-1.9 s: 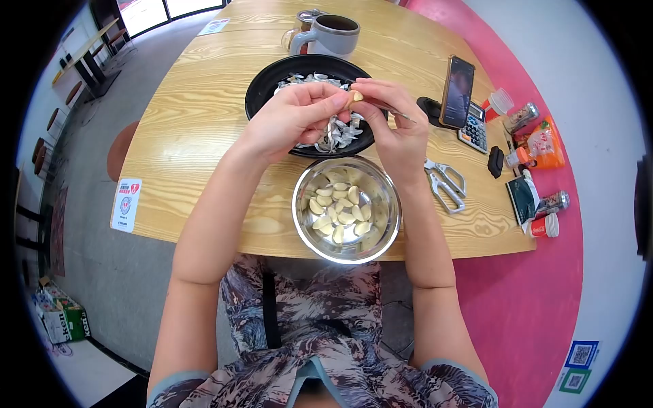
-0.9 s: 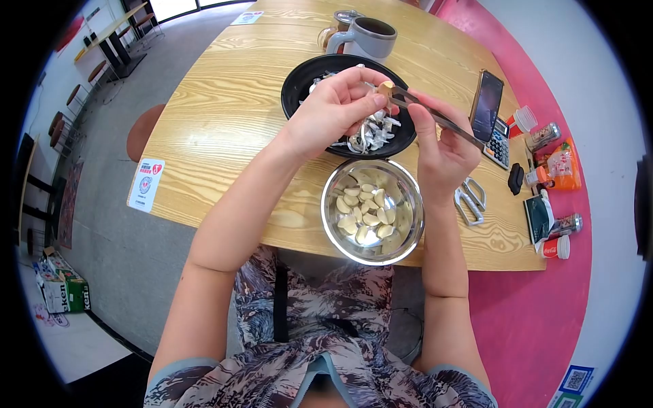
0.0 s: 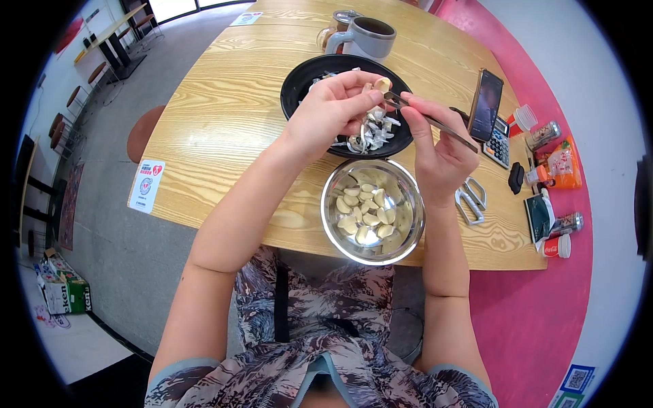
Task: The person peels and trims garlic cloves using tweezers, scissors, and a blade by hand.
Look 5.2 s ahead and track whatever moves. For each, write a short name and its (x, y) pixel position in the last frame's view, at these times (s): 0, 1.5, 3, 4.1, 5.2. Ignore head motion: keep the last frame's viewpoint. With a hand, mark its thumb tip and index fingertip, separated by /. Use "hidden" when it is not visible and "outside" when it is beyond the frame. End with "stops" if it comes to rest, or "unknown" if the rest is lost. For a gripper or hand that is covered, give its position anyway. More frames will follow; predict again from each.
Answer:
metal tweezers: (433, 121) (433, 118) (420, 115) (437, 120) (425, 112)
plump garlic clove: (383, 87) (385, 94) (366, 70) (382, 90) (357, 66)
left hand: (381, 93)/(390, 85) (382, 106)/(385, 94) (362, 73)/(369, 70) (384, 100)/(391, 87) (343, 57)/(363, 73)
right hand: (407, 113)/(414, 99) (407, 107)/(416, 96) (396, 117)/(399, 106) (411, 113)/(416, 100) (401, 116)/(405, 107)

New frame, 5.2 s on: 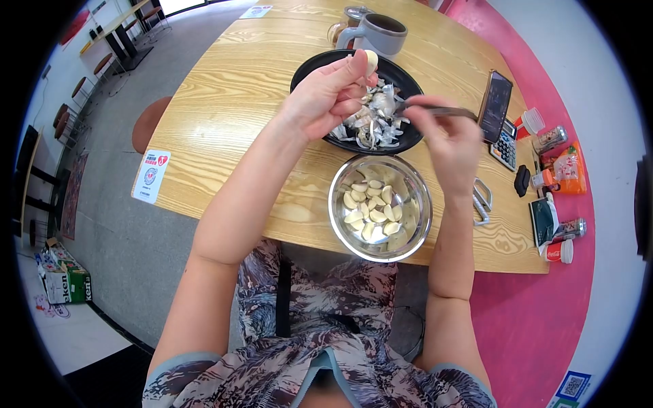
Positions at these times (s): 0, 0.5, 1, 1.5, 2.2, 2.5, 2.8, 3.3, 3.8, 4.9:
metal tweezers: (437, 110) (457, 116) (455, 117) (460, 120) (452, 123) (454, 112) (450, 116) (449, 122) (450, 106) (466, 118)
plump garlic clove: (369, 61) (394, 82) (397, 90) (396, 83) (377, 71) (376, 66) (393, 79) (393, 84) (379, 79) (373, 77)
slender garlic clove: hidden (368, 81) (372, 87) (369, 84) (361, 83) (357, 82) (372, 95) (375, 97) hidden hidden
left hand: (356, 51)/(375, 68) (395, 90)/(394, 85) (397, 105)/(392, 94) (397, 95)/(392, 86) (372, 63)/(376, 77) (363, 59)/(373, 70) (377, 72)/(396, 83) (383, 69)/(394, 92) (379, 68)/(395, 87) (365, 68)/(379, 75)
right hand: (412, 113)/(417, 104) (433, 107)/(443, 91) (429, 109)/(436, 96) (436, 111)/(441, 100) (426, 117)/(431, 103) (432, 105)/(436, 94) (421, 108)/(433, 92) (425, 112)/(431, 100) (437, 99)/(438, 95) (461, 108)/(458, 112)

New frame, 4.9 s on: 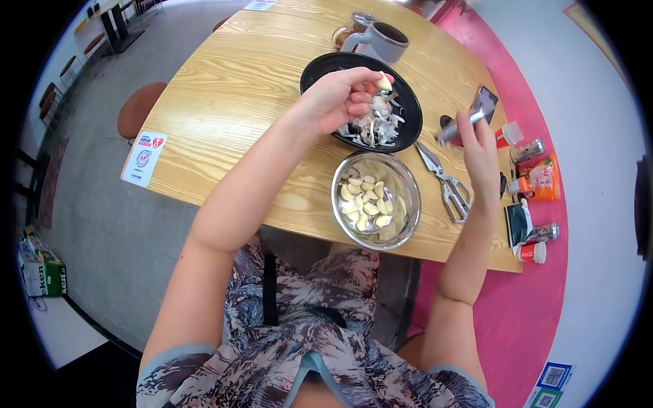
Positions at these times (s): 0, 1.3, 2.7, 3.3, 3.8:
metal tweezers: (459, 126) (417, 180) stops
silver kitchen scissors: (445, 181) (453, 185) (456, 148) (453, 144) (451, 140)
plump garlic clove: (384, 83) (400, 91) (404, 105) (405, 98) (403, 94)
left hand: (378, 74)/(389, 82) (388, 83)/(394, 93) (399, 92)/(399, 111) (397, 82)/(398, 104) (393, 76)/(393, 99)
right hand: (455, 117)/(451, 120) (456, 201)/(461, 196) (448, 181)/(482, 159) (445, 174)/(476, 157) (441, 168)/(472, 153)

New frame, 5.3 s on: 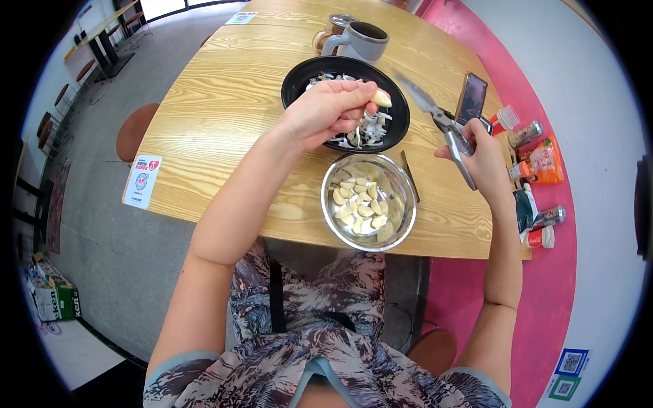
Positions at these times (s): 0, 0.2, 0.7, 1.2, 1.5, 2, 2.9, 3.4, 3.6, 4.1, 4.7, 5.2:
metal tweezers: (410, 176) (410, 176) (410, 176) (410, 176) (411, 173) (451, 92) (421, 95) (420, 95) (421, 95) (422, 97) stops
silver kitchen scissors: (443, 120) (451, 133) (447, 170) (442, 171) (458, 185) stops
slender garlic clove: hidden hidden (368, 109) (369, 102) (369, 97) (377, 91) (387, 103) (377, 105) (378, 106) (386, 108) (386, 106) (375, 106)
left hand: (370, 82)/(386, 97) (387, 153)/(381, 152) (369, 94)/(387, 97) (362, 82)/(378, 87) (369, 79)/(380, 95) (375, 90)/(383, 87) (383, 100)/(387, 98) (374, 90)/(381, 92) (375, 91)/(381, 95) (379, 96)/(381, 105) (378, 88)/(384, 105) (384, 111)/(381, 109)
right hand: (438, 148)/(473, 144) (443, 163)/(477, 159) (444, 190)/(465, 193) (450, 187)/(463, 183) (407, 185)/(422, 186) (437, 96)/(430, 84) (421, 92)/(411, 91) (406, 96)/(403, 88) (411, 94)/(405, 89) (417, 94)/(409, 93) stops

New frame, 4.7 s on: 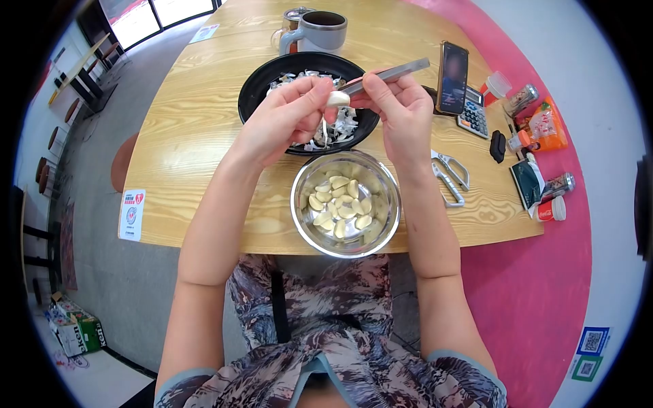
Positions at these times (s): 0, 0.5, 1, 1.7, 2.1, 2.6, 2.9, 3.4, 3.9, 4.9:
metal tweezers: (386, 76) (383, 78) (414, 73) (386, 83) (391, 82) (422, 77) (392, 77) (389, 82) (420, 77) (397, 85)
slender garlic clove: (338, 99) (325, 102) (327, 99) (324, 94) (331, 98) (332, 96) (323, 86) (329, 92) (337, 104) (329, 96)
left hand: (322, 82)/(337, 97) (335, 105)/(333, 103) (331, 107)/(341, 94) (319, 82)/(328, 83) (332, 94)/(338, 91) (332, 98)/(341, 89) (315, 84)/(325, 78) (323, 92)/(333, 84) (336, 109)/(345, 97) (324, 91)/(335, 84)
right hand: (372, 75)/(367, 73) (368, 79)/(365, 75) (410, 68)/(407, 64) (354, 91)/(359, 76) (368, 82)/(372, 76) (400, 73)/(402, 66) (372, 79)/(374, 70) (369, 84)/(367, 73) (396, 73)/(397, 67) (361, 87)/(368, 76)

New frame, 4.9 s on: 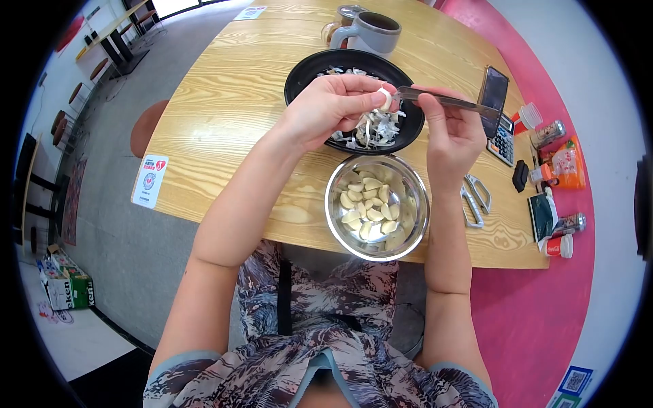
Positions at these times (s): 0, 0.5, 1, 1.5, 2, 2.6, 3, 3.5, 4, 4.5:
metal tweezers: (448, 102) (443, 101) (457, 98) (456, 99) (434, 110) (448, 107) (460, 98) (436, 91) (419, 98) (427, 99)
slender garlic clove: (385, 99) (384, 95) (385, 99) (388, 106) (381, 88) (391, 103) (391, 116) (385, 98) (378, 83) (380, 86)
left hand: (382, 93)/(391, 89) (382, 92)/(390, 89) (383, 96)/(396, 95) (389, 101)/(395, 98) (370, 82)/(385, 82) (381, 96)/(393, 96) (391, 113)/(400, 112) (383, 91)/(390, 91) (381, 92)/(383, 74) (384, 94)/(387, 77)
right hand: (420, 97)/(427, 89) (415, 101)/(424, 89) (437, 95)/(441, 86) (431, 96)/(439, 87) (401, 107)/(412, 91) (421, 101)/(429, 92) (439, 92)/(444, 87) (413, 98)/(420, 88) (403, 94)/(402, 85) (399, 95)/(399, 90)

